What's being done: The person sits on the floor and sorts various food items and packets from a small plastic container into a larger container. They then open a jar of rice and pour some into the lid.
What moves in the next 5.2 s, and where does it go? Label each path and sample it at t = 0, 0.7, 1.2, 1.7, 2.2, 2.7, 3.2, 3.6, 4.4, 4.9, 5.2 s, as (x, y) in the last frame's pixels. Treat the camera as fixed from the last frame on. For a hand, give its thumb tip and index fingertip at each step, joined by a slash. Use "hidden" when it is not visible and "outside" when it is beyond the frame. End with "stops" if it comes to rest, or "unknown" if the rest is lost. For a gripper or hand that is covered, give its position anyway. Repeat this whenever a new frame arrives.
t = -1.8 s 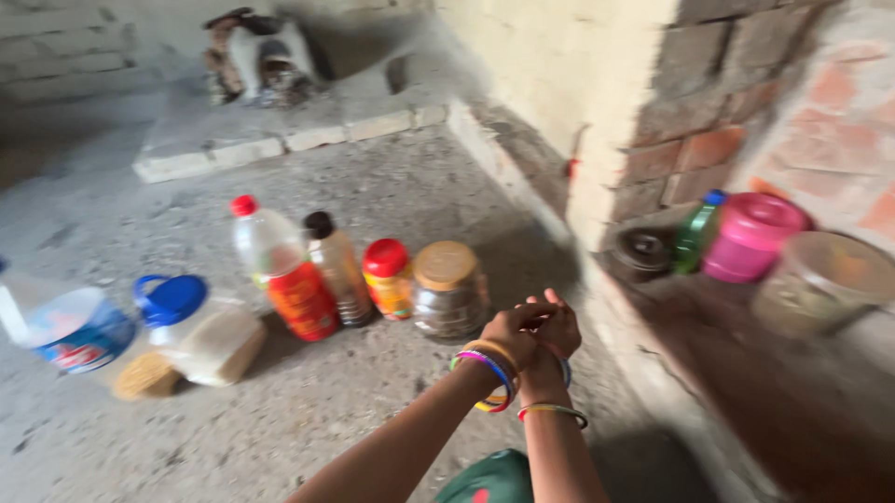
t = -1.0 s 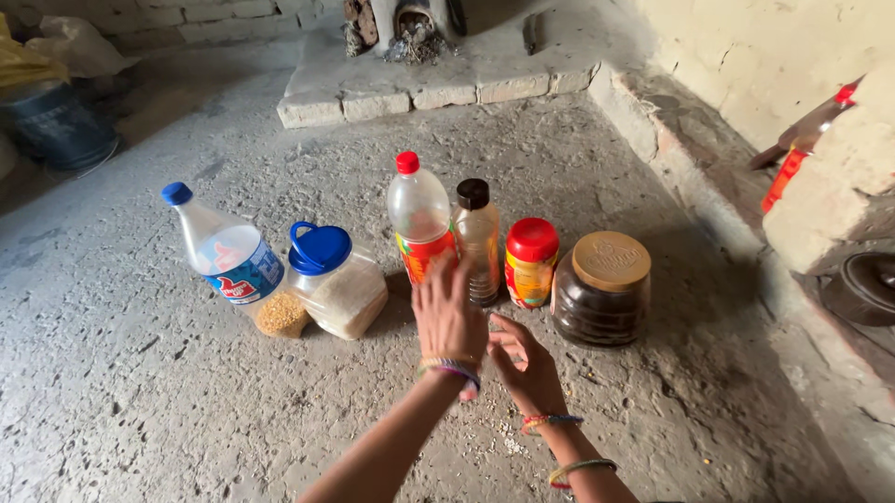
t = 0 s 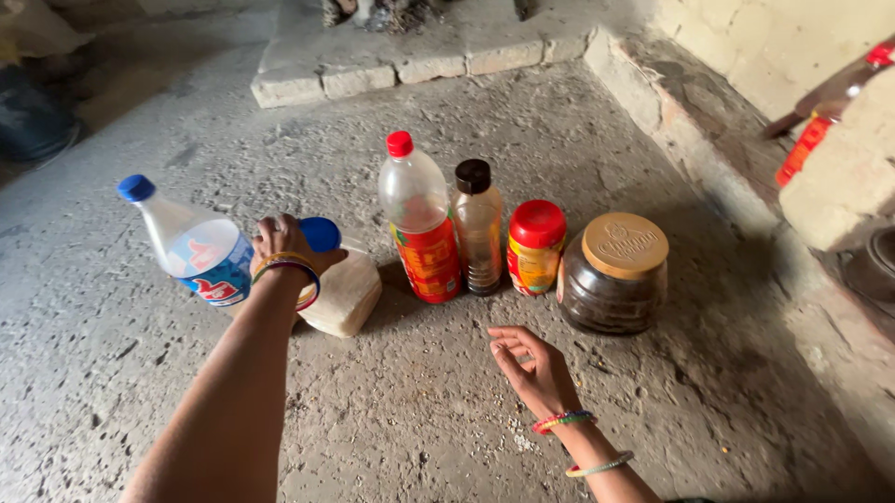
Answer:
clear plastic rice jar: (336, 289) (346, 334) (321, 443) (328, 432) (321, 448) (323, 441) (329, 439) (332, 437) (335, 410) (336, 395) (343, 391)
blue jar lid: (315, 235) (326, 295) (283, 408) (295, 395) (275, 412) (247, 431) (260, 423) (274, 416) (226, 382) (411, 375) (450, 395)
left hand: (346, 257)/(285, 216) (358, 328)/(332, 259) (338, 438)/(254, 342) (336, 466)/(271, 357) (331, 469)/(273, 361) (334, 464)/(274, 368) (332, 468)/(278, 365) (337, 466)/(280, 364) (346, 453)/(267, 360) (355, 447)/(264, 374) (355, 437)/(278, 366)
right hand: (495, 348)/(492, 331) (499, 353)/(496, 340) (495, 394)/(492, 380) (339, 387)/(355, 340) (278, 452)/(305, 345) (295, 477)/(231, 384) (259, 467)/(256, 360) (299, 457)/(272, 367) (240, 420)/(224, 320) (425, 351)/(423, 313) (490, 358)/(443, 354)

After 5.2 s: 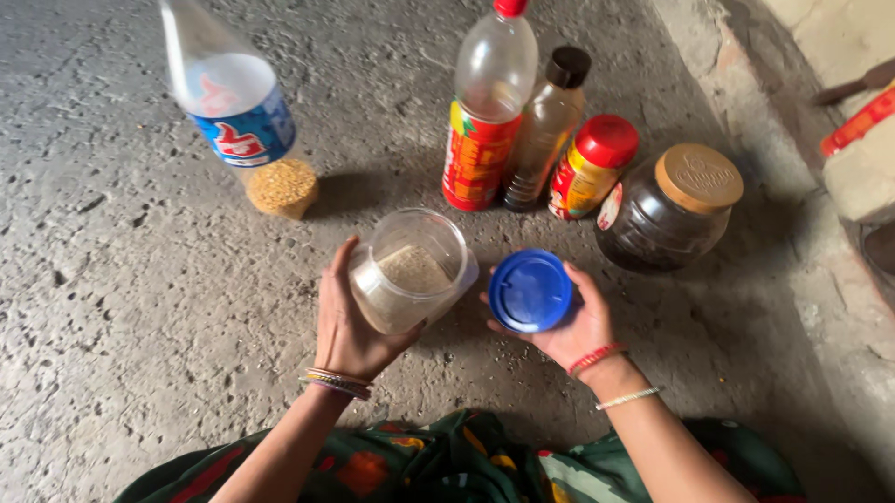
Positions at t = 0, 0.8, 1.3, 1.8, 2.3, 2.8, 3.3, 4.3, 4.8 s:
clear plastic rice jar: (408, 275) (422, 284) (467, 225) (517, 202) (527, 189) (528, 186) (531, 182) (487, 228) (477, 255)
blue jar lid: (530, 291) (537, 295) (574, 288) (595, 283) (600, 282) (603, 281) (601, 281) (608, 282) (587, 282)
left hand: (418, 321)/(350, 236) (448, 325)/(495, 253) (519, 272)/(619, 231) (592, 250)/(699, 227) (605, 252)/(709, 235) (610, 253)/(717, 239) (611, 250)/(723, 238) (523, 283)/(597, 198) (518, 305)/(495, 219)
right hand: (574, 261)/(512, 254) (588, 265)/(523, 267) (640, 268)/(559, 262) (659, 266)/(584, 255) (663, 266)/(591, 250) (665, 265)/(597, 244) (664, 265)/(595, 246) (679, 268)/(599, 248) (650, 266)/(586, 252)

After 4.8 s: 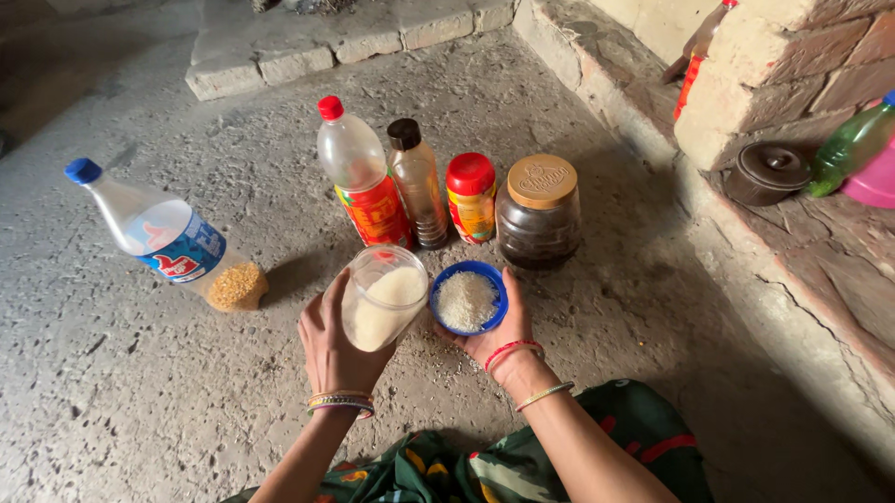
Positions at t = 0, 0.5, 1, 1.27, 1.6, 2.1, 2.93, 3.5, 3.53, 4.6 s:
clear plastic rice jar: (379, 299) (352, 343) stops
blue jar lid: (467, 298) (448, 316) (434, 300) (407, 253) (352, 250) (335, 258) stops
left hand: (399, 334)/(343, 271) (360, 377)/(279, 316) (338, 366)/(262, 303) (267, 311)/(253, 267) (234, 270)/(273, 242) (220, 274)/(277, 250) (301, 292)/(288, 263) stops
right hand: (511, 269)/(463, 271) (486, 284)/(428, 291) (470, 265)/(413, 278) (438, 219)/(395, 236) (378, 214)/(367, 230) (356, 220)/(361, 222) (357, 227)/(364, 223) (351, 226)/(364, 219) (352, 226)/(364, 220) (355, 220)/(356, 226)

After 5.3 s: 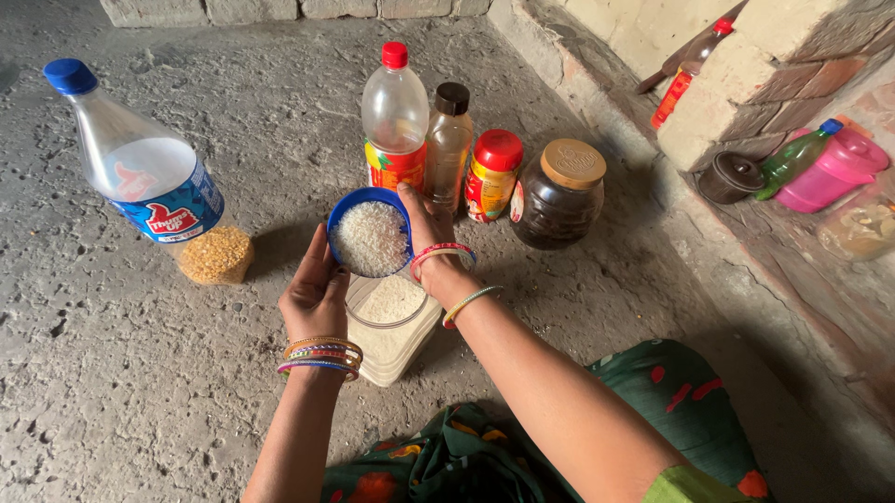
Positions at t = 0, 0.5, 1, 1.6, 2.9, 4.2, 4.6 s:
left hand: (346, 268)/(322, 227) (347, 269)/(323, 226) (348, 268)/(323, 225) (313, 253)/(323, 227) stops

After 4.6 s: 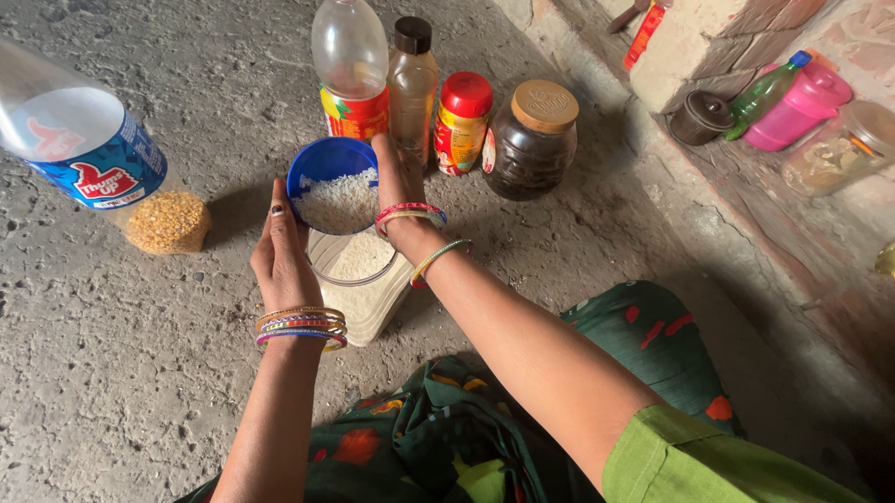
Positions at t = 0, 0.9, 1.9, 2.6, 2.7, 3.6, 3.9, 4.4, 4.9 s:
blue jar lid: (336, 186) (337, 187) (336, 190) (337, 193) (337, 195) (332, 209) (335, 214) (348, 220) (348, 223)
left hand: (274, 208)/(280, 181) (276, 206)/(281, 181) (281, 205)/(281, 182) (279, 207)/(281, 182) (278, 207)/(281, 182) (267, 215)/(287, 183) (270, 221)/(292, 185) (297, 214)/(295, 180) (309, 223)/(303, 184)
right hand: (382, 137)/(367, 160) (379, 133)/(364, 155) (374, 134)/(359, 152) (373, 144)/(364, 161) (374, 144)/(363, 160) (356, 161)/(349, 183) (360, 170)/(351, 188) (371, 172)/(358, 192) (379, 163)/(359, 194)

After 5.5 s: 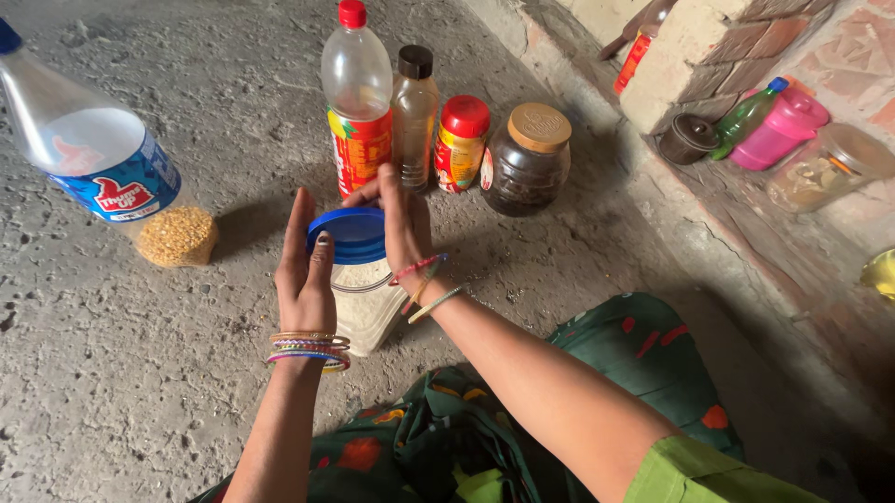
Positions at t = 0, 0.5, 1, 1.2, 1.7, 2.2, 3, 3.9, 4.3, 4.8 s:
clear plastic rice jar: (364, 293) (364, 293) (364, 293) (368, 276) (387, 239) (347, 215) (362, 187) (353, 198) (368, 224) (349, 258)
blue jar lid: (348, 236) (344, 245) (416, 194) (440, 201) (472, 212) (462, 233) (447, 235) (449, 240) (449, 239) (446, 222)
left hand: (322, 238)/(300, 196) (339, 247)/(289, 202) (396, 307)/(299, 212) (417, 279)/(339, 215) (468, 249)/(437, 170) (441, 252)/(458, 172) (464, 214)/(485, 162) (456, 239)/(465, 149) (447, 239)/(403, 158) (401, 252)/(319, 202)
right hand: (390, 168)/(354, 204) (348, 246)/(321, 219) (425, 198)/(426, 189) (446, 204)/(441, 191) (476, 219)/(482, 198) (492, 204)/(464, 214) (485, 212)/(449, 220) (489, 212)/(453, 223) (491, 212)/(451, 221) (485, 190)/(448, 200)

